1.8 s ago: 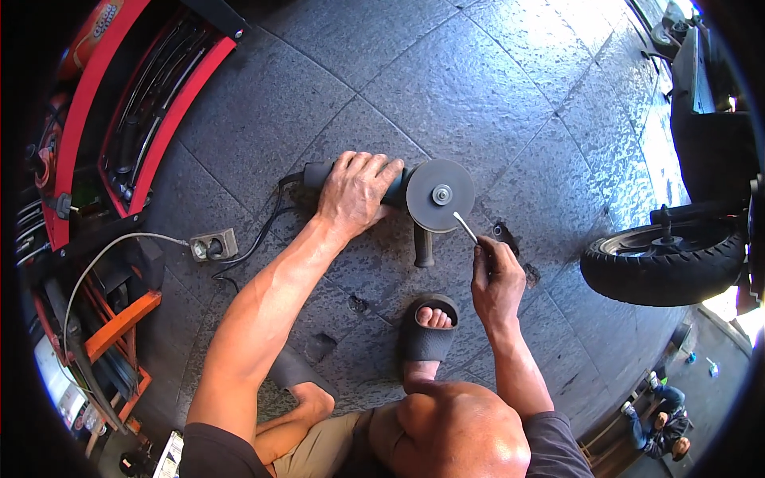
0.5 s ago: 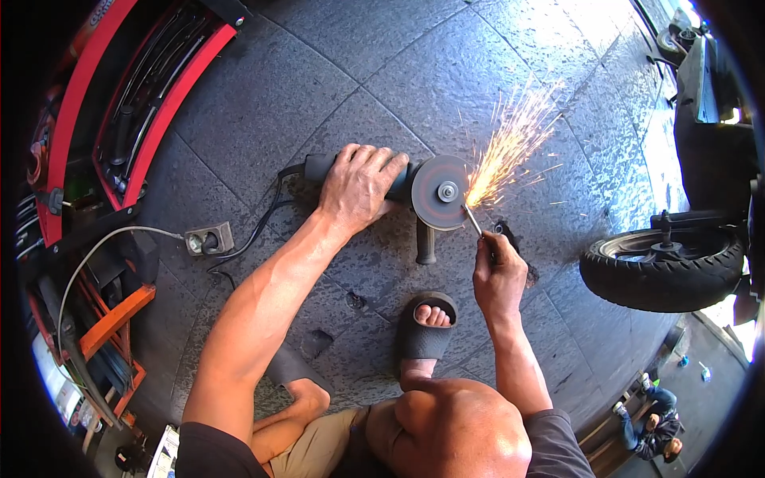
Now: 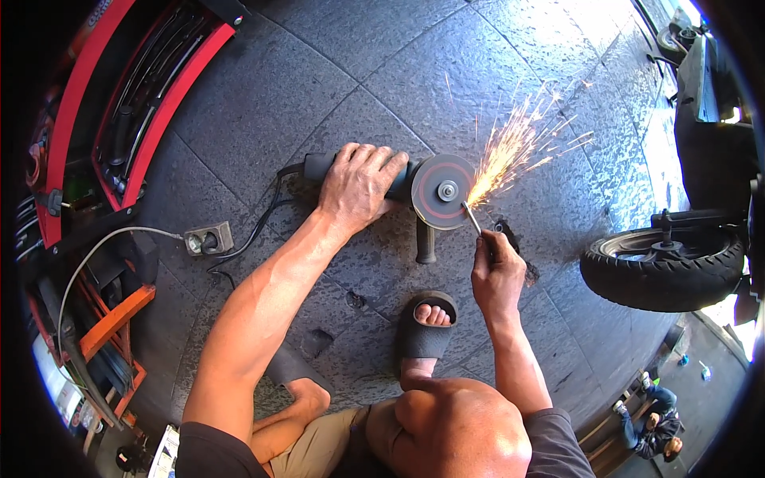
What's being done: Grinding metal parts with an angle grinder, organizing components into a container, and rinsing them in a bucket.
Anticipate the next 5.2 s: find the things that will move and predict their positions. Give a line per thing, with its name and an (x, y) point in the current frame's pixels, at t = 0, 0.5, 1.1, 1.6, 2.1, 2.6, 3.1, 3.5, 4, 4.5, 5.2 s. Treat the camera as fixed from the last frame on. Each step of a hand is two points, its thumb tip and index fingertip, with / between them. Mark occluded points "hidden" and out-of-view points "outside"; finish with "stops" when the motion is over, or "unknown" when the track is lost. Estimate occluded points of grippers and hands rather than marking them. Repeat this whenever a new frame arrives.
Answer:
blue angle grinder: (406, 182) (406, 181) (401, 186) (394, 188) (395, 185) (381, 184) (406, 207) (486, 243) (450, 314) (442, 325) (464, 300)
thin metal rod: (473, 220) (474, 220) (461, 251) (405, 237) (357, 148) (349, 181) (341, 216) (309, 230) (289, 291) (305, 305) (181, 287)
left hand: (390, 200)/(403, 154) (389, 201)/(403, 154) (395, 207)/(391, 161) (406, 285)/(404, 262) (358, 192)/(328, 167) (351, 235)/(329, 192) (369, 256)/(339, 246) (277, 272)/(273, 268) (253, 325)/(250, 322) (274, 335)/(266, 332) (236, 313)/(224, 318)
right hand: (483, 241)/(483, 235) (483, 241)/(484, 236) (461, 272)/(465, 264) (404, 261)/(406, 252) (375, 217)/(374, 208) (388, 204)/(377, 200) (416, 198)/(382, 196) (468, 272)/(483, 226) (439, 350)/(474, 291) (436, 364)/(468, 303) (447, 336)/(477, 289)

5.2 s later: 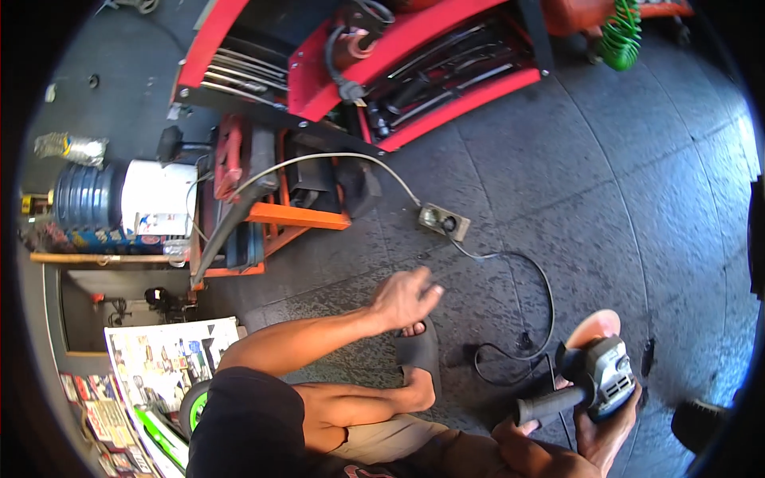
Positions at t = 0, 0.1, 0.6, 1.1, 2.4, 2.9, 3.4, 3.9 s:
blue angle grinder: (605, 380) (607, 376) (620, 382) (634, 377) (628, 382) (607, 351) (606, 334) (601, 328)
thin metal rod: (392, 239) (382, 234) (342, 193) hidden (595, 299) (578, 284) (588, 278) (586, 277)
dark wooden block: (357, 184) (357, 184) (366, 189) (557, 264) (565, 276) stops
left hand: (437, 288)/(419, 286) (398, 260)/(379, 263) (379, 205)/(347, 209) (526, 312)/(522, 246) (575, 309)/(567, 311) (557, 304)/(551, 310) (552, 323)/(553, 334) (550, 344)/(544, 354)
right hand: (582, 398)/(621, 373) (583, 397)/(621, 371) (592, 398)/(633, 380) (609, 389)/(641, 378) (604, 389)/(632, 384) (585, 368)/(628, 352) (588, 354)/(630, 333) (585, 352)/(627, 328)

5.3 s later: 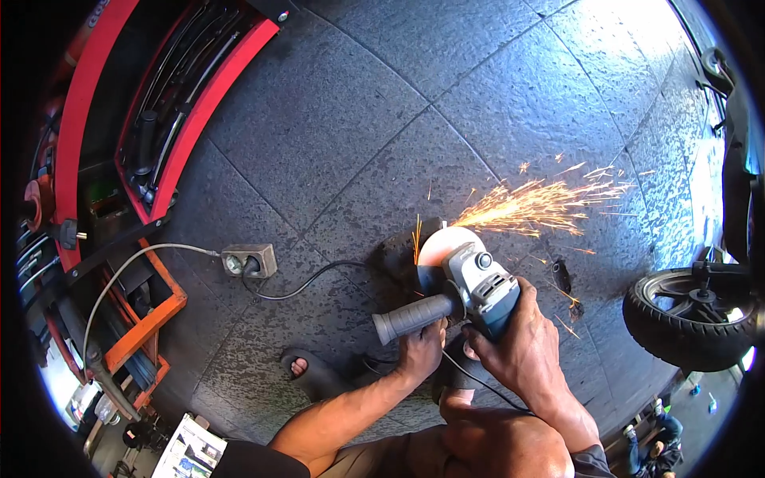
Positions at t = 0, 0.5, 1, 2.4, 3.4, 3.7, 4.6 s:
blue angle grinder: (482, 289) (478, 289) (476, 288) (474, 290) (477, 289) (477, 282) (505, 297)
thin metal rod: (443, 225) (441, 224) (440, 224) (440, 226) (440, 224) (440, 233) (439, 254)
right hand: (476, 333)/(521, 280) (473, 334)/(518, 280) (472, 333)/(515, 279) (470, 333)/(512, 279) (472, 333)/(515, 277) (472, 330)/(514, 277) (492, 342)/(537, 292)

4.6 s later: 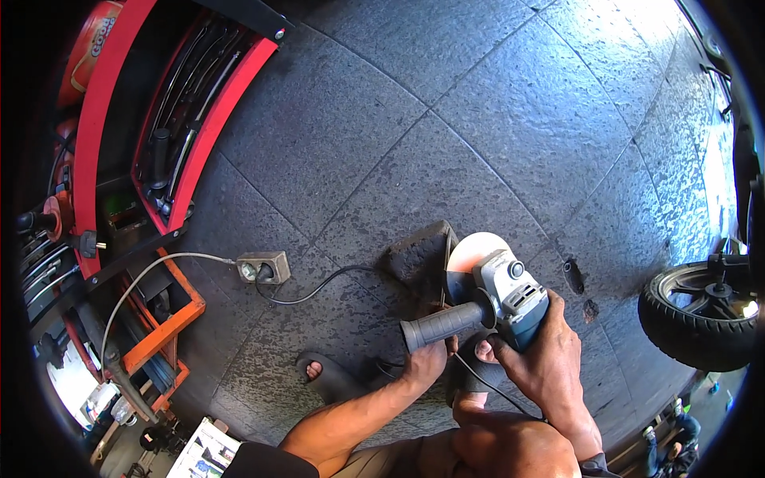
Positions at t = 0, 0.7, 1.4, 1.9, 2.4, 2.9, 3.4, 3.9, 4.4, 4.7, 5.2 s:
blue angle grinder: (512, 299) (501, 297) (491, 292) (488, 290) stops
thin metal rod: (448, 257) (442, 236) (451, 231) (452, 230) (450, 229) stops
left hand: (439, 317)/(449, 324) (439, 318)/(448, 327) (460, 335)/(457, 320) (460, 326)/(459, 317) (460, 314)/(458, 322) (450, 314)/(452, 322) (455, 328)/(458, 312) (455, 315)/(452, 318) (444, 311)/(448, 312) (456, 319)/(454, 315) (453, 314)/(450, 315)
right hand: (499, 344)/(544, 293) (489, 342)/(537, 288) (484, 341)/(529, 281) (478, 334)/(528, 280) (478, 333)/(528, 280) (479, 333)/(525, 276) stops

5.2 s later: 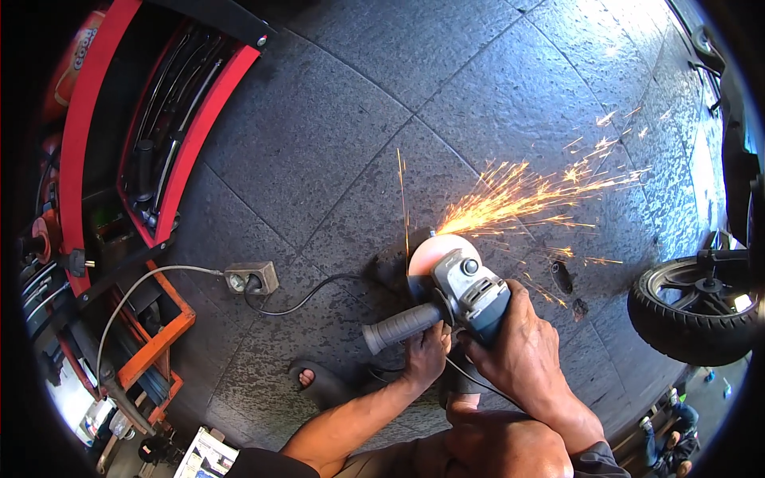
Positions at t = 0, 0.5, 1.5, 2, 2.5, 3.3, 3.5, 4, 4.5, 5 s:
blue angle grinder: (471, 294) (473, 294) (562, 319) (568, 335) (570, 329) (558, 375) (538, 383) (522, 422) (537, 361) (494, 375)
thin metal rod: (432, 233) (431, 233) (395, 276) (376, 281) (446, 292) (406, 303) (383, 308) (398, 314) (473, 313) (409, 335)
left hand: (442, 318)/(439, 319) (440, 313)/(441, 322) (374, 289)/(376, 279) (360, 294)/(360, 281) (469, 338)/(463, 332) (383, 327)/(373, 316) (351, 331)/(337, 318) (362, 334)/(343, 320) (495, 374)/(474, 357) (456, 403)/(438, 342)
right hand: (474, 339)/(513, 283) (472, 339)/(512, 283) (531, 338)/(567, 301) (531, 345)/(572, 304) (570, 300)/(567, 276) (565, 360)/(548, 301) (530, 380)/(532, 315) (507, 403)/(518, 329) (566, 337)/(548, 288) (550, 299)/(496, 263)

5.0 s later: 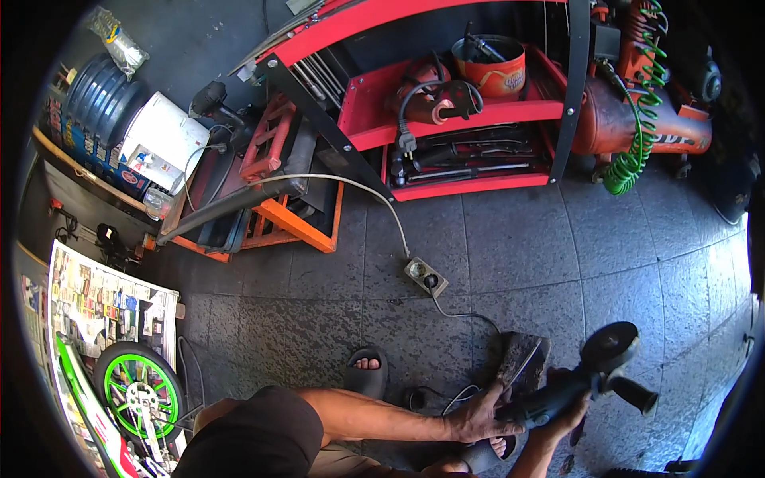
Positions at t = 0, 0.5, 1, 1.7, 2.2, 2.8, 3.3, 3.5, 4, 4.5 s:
blue angle grinder: (576, 382) (435, 299) (359, 273) (363, 254) stops
thin metal rod: (521, 367) (392, 318) (337, 296) (303, 312) (289, 356) (307, 322) (349, 306) (368, 308) (427, 335) (424, 317)
orange tin of metal parts: (490, 67) (490, 67) (490, 67) (490, 64) (507, 65) (611, 322) (569, 404) stops
metal T-handle puller tool: (483, 48) (483, 48) (483, 48) (483, 48) (498, 48) (609, 295) (575, 391) (573, 392) (603, 405) (552, 461)
left hand: (520, 417)/(517, 391) (443, 350)/(411, 345) (379, 301)/(357, 310) (314, 340)/(304, 337) (302, 374)/(297, 377) (308, 339)/(303, 341) (339, 325)/(333, 312) (360, 324)/(351, 321) (411, 350)/(408, 352) (409, 331)/(406, 335)
right hand: (591, 396)/(572, 370) (507, 316)/(489, 316) (538, 374)/(536, 369) (505, 68)/(517, 88) (527, 55)/(527, 63) (621, 364)/(623, 349) (562, 430)/(571, 419) (579, 430)/(593, 429) (587, 410)/(601, 403) (551, 472)/(560, 473)

